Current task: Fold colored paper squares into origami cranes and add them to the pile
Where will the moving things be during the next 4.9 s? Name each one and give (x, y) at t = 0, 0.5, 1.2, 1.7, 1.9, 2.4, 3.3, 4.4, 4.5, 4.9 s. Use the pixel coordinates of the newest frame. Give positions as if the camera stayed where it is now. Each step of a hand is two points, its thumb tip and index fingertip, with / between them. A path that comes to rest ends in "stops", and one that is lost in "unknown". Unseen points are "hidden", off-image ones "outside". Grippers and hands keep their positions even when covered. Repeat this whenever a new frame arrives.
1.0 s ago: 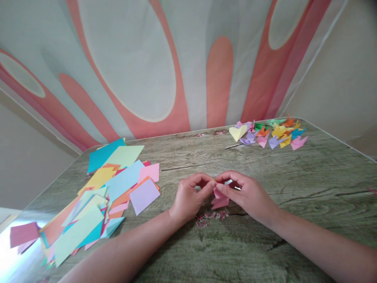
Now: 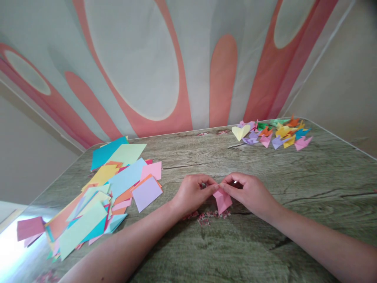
pink folded origami paper: (222, 200) (223, 197) (226, 201) (226, 202) (226, 200) (211, 192) (220, 193) (222, 191) (222, 190) (224, 194)
left hand: (218, 187)/(219, 191) (213, 184)/(216, 192) (214, 189)/(214, 194) (216, 192)/(214, 196) (214, 187)/(212, 195) (211, 184)/(211, 188) (210, 188)/(213, 188) (214, 186)/(217, 185) stops
right hand: (223, 186)/(222, 190) (224, 185)/(224, 190) (223, 187)/(223, 192) (222, 190)/(225, 195) (222, 187)/(225, 194) (226, 177)/(221, 179) (224, 187)/(218, 180) stops

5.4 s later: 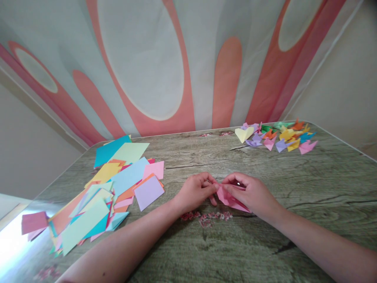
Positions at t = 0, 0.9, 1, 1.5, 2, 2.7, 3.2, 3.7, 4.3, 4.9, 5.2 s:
pink folded origami paper: (229, 197) (221, 198) (221, 200) (224, 198) (223, 202) (222, 210) (221, 211) (225, 188) (214, 185) (218, 187) (219, 189)
left hand: (221, 187)/(218, 190) (220, 185)/(216, 184) (221, 185)/(217, 183) (222, 187)/(216, 190) (223, 187)/(217, 191) (224, 193)/(222, 198) (225, 193)/(223, 198) (235, 204)/(227, 182) (216, 180)/(212, 181) (216, 185)/(217, 181) (217, 188)/(219, 182)
right hand: (227, 187)/(223, 187) (230, 177)/(226, 183) (225, 185)/(224, 188) (226, 186)/(229, 192) (224, 187)/(225, 192) (223, 191)/(225, 193) (224, 189)/(226, 193) (233, 175)/(234, 174) (229, 183)/(225, 180) (230, 182)/(226, 182) (227, 189)/(224, 185)

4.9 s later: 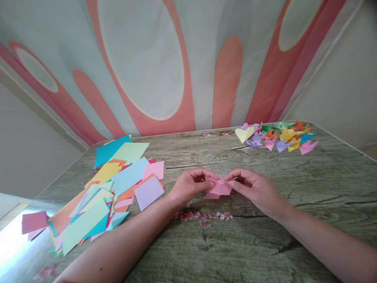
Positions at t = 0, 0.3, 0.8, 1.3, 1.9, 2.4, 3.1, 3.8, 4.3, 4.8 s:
pink folded origami paper: (219, 187) (219, 190) (219, 188) (219, 188) (220, 191) (220, 181) (219, 179) (222, 180) (226, 187) (229, 199)
left hand: (216, 185)/(217, 181) (217, 188)/(219, 182) (215, 187)/(220, 187) (214, 188)/(219, 187) (216, 188)/(218, 190) (213, 181)/(213, 178) (218, 184)/(216, 180) (226, 186)/(219, 186) (225, 190)/(222, 185) (225, 198)/(224, 194)
right hand: (230, 182)/(226, 182) (228, 189)/(224, 186) (227, 187)/(222, 186) (226, 188)/(220, 186) (226, 189)/(221, 191) (229, 183)/(228, 185) (227, 188)/(221, 185) (226, 204)/(218, 203) (234, 184)/(228, 178) (231, 188)/(226, 188)

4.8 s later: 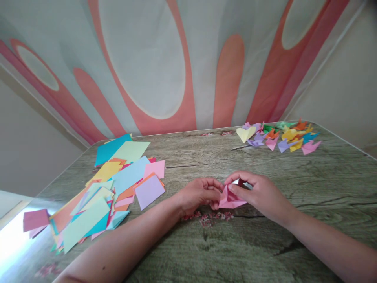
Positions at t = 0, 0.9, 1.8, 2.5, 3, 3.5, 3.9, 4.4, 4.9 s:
pink folded origami paper: (230, 199) (231, 205) (231, 206) (226, 202) (227, 203) (224, 199) (227, 202) (225, 193) (228, 198)
left hand: (226, 198)/(225, 194) (225, 204)/(225, 198) (225, 206)/(224, 199) (224, 200)/(222, 196) (223, 202)/(222, 196) (222, 197)/(221, 192) (227, 198)/(224, 195) (222, 190)/(222, 187) (222, 194)/(226, 194)
right hand: (232, 188)/(227, 188) (230, 189)/(228, 191) (227, 196)/(226, 193) (227, 192)/(227, 195) (229, 188)/(228, 196) (226, 189)/(226, 194) (227, 191)/(226, 196) (227, 189)/(226, 191) (228, 187)/(227, 190)

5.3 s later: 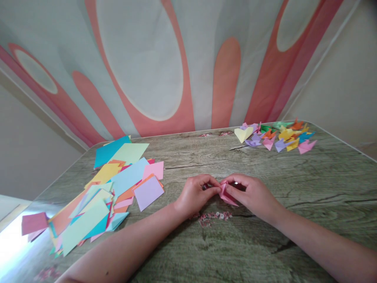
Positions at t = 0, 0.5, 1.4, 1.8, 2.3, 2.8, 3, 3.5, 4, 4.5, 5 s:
pink folded origami paper: (226, 195) (224, 193) (218, 180) (220, 179) (222, 187) (224, 184) (221, 185) (219, 189) stops
left hand: (221, 190)/(221, 190) (219, 187)/(219, 185) (214, 176)/(211, 180) (217, 180)/(215, 179) (224, 190)/(224, 192) (226, 188)/(226, 192) (225, 188)/(223, 194) (219, 193)/(219, 196) (226, 189)/(222, 193) (224, 187)/(219, 190) (224, 187)/(220, 190)
right hand: (226, 187)/(222, 188) (226, 186)/(221, 187) (231, 178)/(227, 171) (227, 183)/(225, 181) (225, 187)/(227, 194) (224, 185)/(225, 190) (222, 187)/(223, 190) (221, 187)/(220, 188) (224, 186)/(223, 186) (225, 186)/(226, 188) (225, 186)/(228, 190)

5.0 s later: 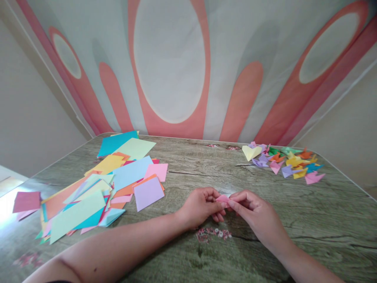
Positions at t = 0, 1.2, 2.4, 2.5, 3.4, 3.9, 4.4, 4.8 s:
pink folded origami paper: (223, 201) (226, 200) (226, 199) (225, 199) (227, 211) (224, 201) (225, 206) (227, 203)
left hand: (231, 203)/(223, 205) (228, 203)/(225, 201) (225, 200)/(224, 203) (226, 201)/(224, 204) (229, 208)/(228, 213) (228, 201)/(221, 204) (227, 202)/(225, 203) (229, 206)/(222, 205)
right hand: (230, 202)/(231, 207) (230, 201)/(228, 202) (230, 202)/(224, 202) (230, 202)/(225, 203) (230, 201)/(229, 208) (227, 203)/(225, 212) (222, 210)/(226, 220) (232, 197)/(229, 206)

